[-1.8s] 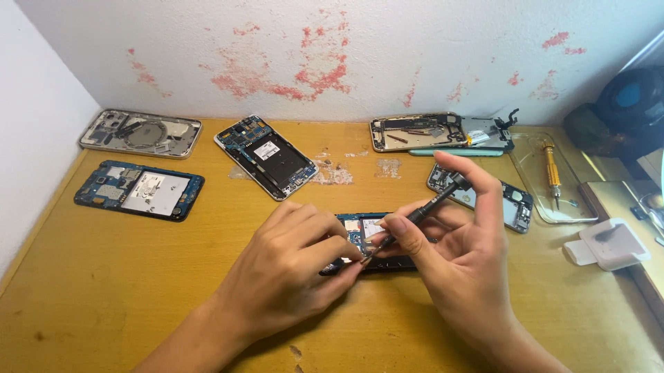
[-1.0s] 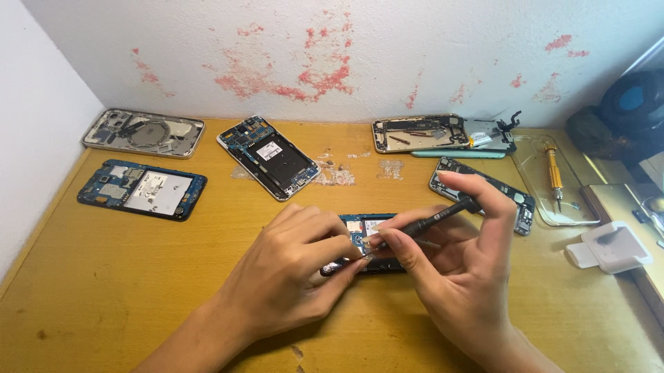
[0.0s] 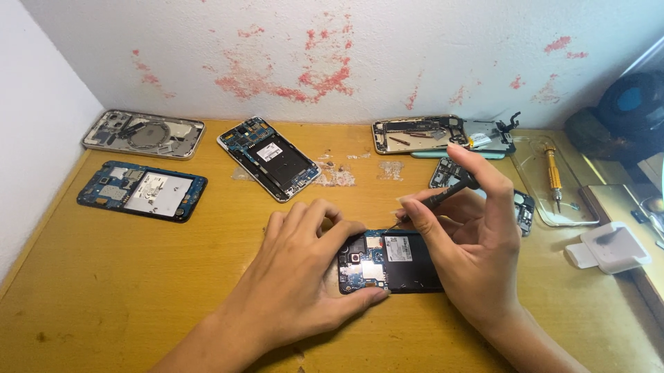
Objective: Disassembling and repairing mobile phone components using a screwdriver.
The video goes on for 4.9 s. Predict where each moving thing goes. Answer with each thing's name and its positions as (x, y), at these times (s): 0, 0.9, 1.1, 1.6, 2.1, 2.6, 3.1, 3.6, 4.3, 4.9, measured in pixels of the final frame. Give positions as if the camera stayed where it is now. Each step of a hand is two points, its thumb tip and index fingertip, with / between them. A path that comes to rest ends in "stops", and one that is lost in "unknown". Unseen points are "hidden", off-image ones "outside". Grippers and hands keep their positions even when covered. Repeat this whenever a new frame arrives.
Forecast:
black precision screwdriver: (428, 203) (416, 201) (414, 201) (415, 198) (407, 202) (406, 197) (436, 199) (425, 213) (418, 214) (411, 227)
left hand: (378, 300)/(358, 232) (376, 299)/(359, 233) (376, 301)/(354, 234) (376, 299)/(355, 232) (376, 299)/(353, 233) (375, 299)/(353, 232) (371, 287)/(347, 229) (370, 289)/(348, 223) (361, 279)/(353, 263) (359, 276)/(351, 262)
right hand: (410, 209)/(454, 149) (396, 211)/(419, 162) (398, 206)/(421, 158) (402, 209)/(419, 158) (384, 212)/(407, 160) (396, 207)/(407, 152) (418, 205)/(456, 142) (409, 221)/(429, 160) (402, 222)/(433, 164) (395, 236)/(438, 174)

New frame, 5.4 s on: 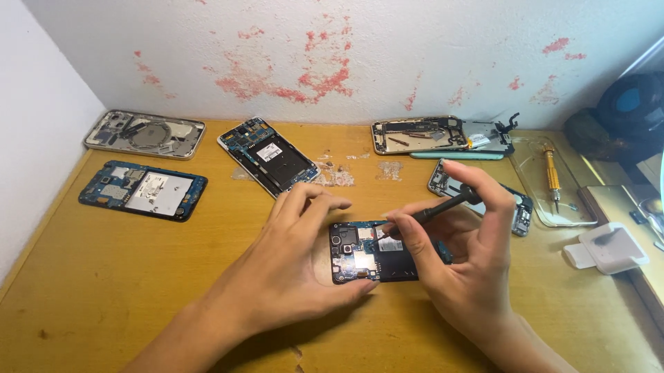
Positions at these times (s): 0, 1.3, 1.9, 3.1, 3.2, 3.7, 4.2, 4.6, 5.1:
black precision screwdriver: (422, 216) (376, 194) (358, 196) (357, 196) (351, 196) (353, 196) (360, 190) stops
left hand: (366, 288)/(345, 207) (357, 287)/(335, 233) (355, 286)/(332, 234) (355, 286)/(330, 233) (355, 285)/(332, 235) (355, 285)/(330, 233) (355, 285)/(334, 229) (355, 287)/(327, 229) (354, 284)/(328, 230)
right hand: (403, 224)/(450, 171) (358, 198)/(390, 143) (342, 210)/(356, 152) (343, 210)/(353, 161) (343, 208)/(339, 152) (343, 209)/(344, 156) (353, 201)/(354, 144) (347, 201)/(371, 153) (346, 201)/(362, 145)

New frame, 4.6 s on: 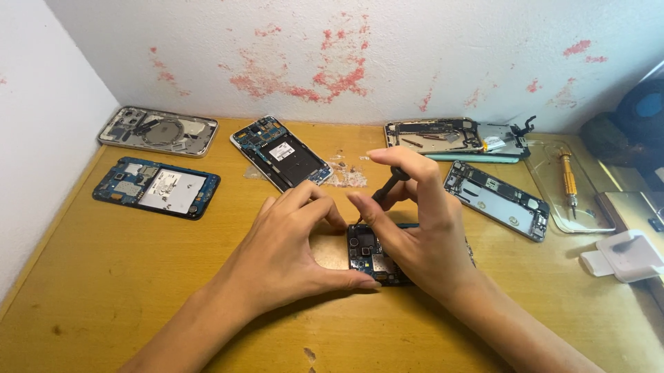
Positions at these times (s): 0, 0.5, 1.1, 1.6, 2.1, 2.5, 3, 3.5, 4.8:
black precision screwdriver: (380, 195) (376, 192) (367, 197) (366, 195) (386, 196) (453, 222) (453, 224) (443, 234) (436, 235)
left hand: (366, 288)/(339, 229) (365, 285)/(339, 230) (366, 286)/(341, 227) (366, 288)/(347, 226) (362, 288)/(343, 233) (364, 287)/(346, 230) (368, 280)/(346, 225) (387, 293)/(375, 269) (376, 285)/(367, 271)
right hand: (360, 201)/(385, 154) (359, 201)/(376, 145) (353, 208)/(358, 156) (361, 206)/(357, 144) (367, 212)/(405, 140) (430, 230)/(464, 167) (432, 230)/(470, 165) (420, 241)/(474, 177) (414, 244)/(468, 180)

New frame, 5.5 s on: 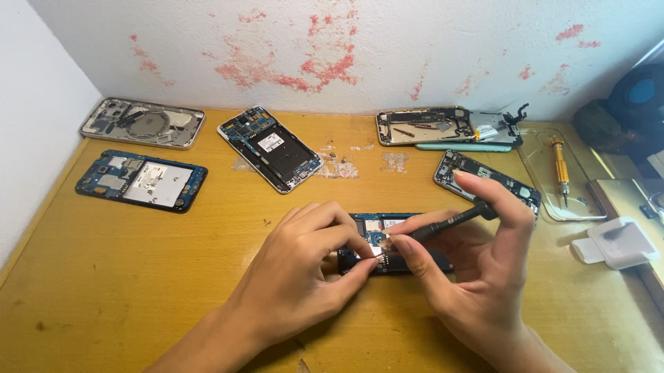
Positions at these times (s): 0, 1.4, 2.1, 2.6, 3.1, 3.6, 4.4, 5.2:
black precision screwdriver: (427, 232) (409, 235) (397, 233) (386, 238) (397, 230) (387, 226) (454, 211) (435, 217)
opened black phone with blue circuit board and black battery bay: (395, 245) (412, 255) (411, 256) (411, 255) (412, 256) (411, 255) (408, 247) (407, 247)
left hand: (364, 269)/(363, 256) (381, 297)/(363, 229) (379, 294)/(361, 230) (377, 293)/(360, 227) (380, 291)/(362, 226) (374, 288)/(362, 225) (372, 284)/(354, 223) (373, 283)/(368, 268)
right hand: (403, 244)/(462, 180) (385, 247)/(429, 188) (371, 247)/(399, 200) (374, 254)/(393, 192) (385, 237)/(403, 185) (371, 239)/(390, 185) (435, 213)/(451, 161) (417, 218)/(451, 165)

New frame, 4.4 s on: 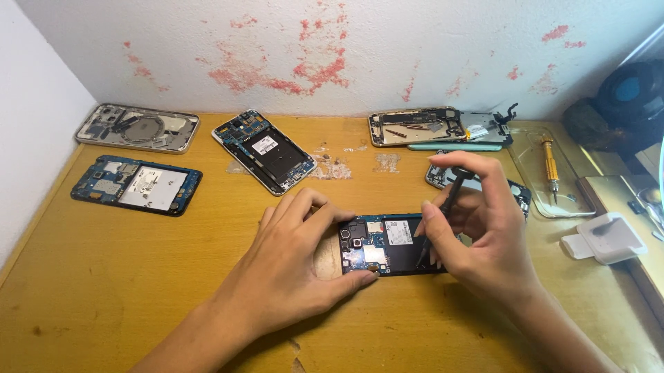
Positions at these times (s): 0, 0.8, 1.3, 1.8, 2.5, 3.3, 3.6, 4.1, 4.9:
black precision screwdriver: (444, 209) (425, 215) (421, 221) (416, 230) (391, 245) (380, 246) (377, 244) (382, 241) (382, 247)
left hand: (365, 282)/(347, 222) (366, 281)/(360, 266) (362, 279)/(356, 266) (356, 248)/(345, 240) (337, 234)/(336, 211) (341, 236)/(339, 217) stops
right hand: (426, 211)/(440, 160) (408, 216)/(440, 164) (401, 224)/(440, 169) (393, 239)/(436, 185) (369, 257)/(407, 204) (354, 258)/(378, 207) (362, 259)/(378, 200) (358, 254)/(377, 202) (366, 259)/(380, 207)

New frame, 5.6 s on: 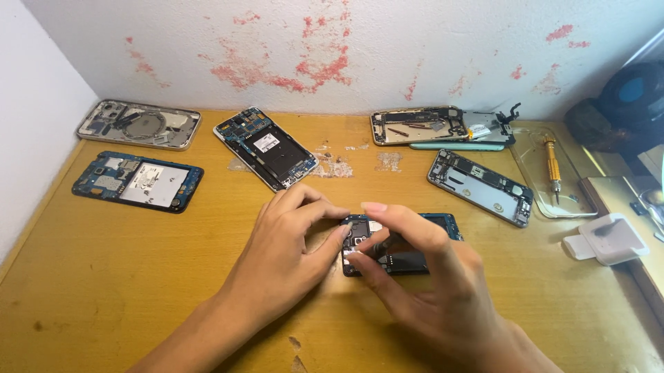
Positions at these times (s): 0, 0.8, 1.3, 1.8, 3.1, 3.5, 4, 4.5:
black precision screwdriver: (382, 248) (451, 207) (433, 208) (430, 210) (431, 214) (421, 217) (409, 217) (398, 217)
left hand: (344, 234)/(344, 217) (346, 235)/(346, 214) (373, 277)/(367, 244) (369, 271)/(363, 257) (379, 282)/(355, 213) (379, 290)/(358, 222) stops
right hand: (356, 261)/(381, 207) (433, 210)/(443, 157) (419, 206)/(452, 154) (415, 210)/(450, 158) (410, 221)/(456, 169) (399, 228)/(441, 177) (389, 229)/(417, 171) (383, 230)/(410, 172)

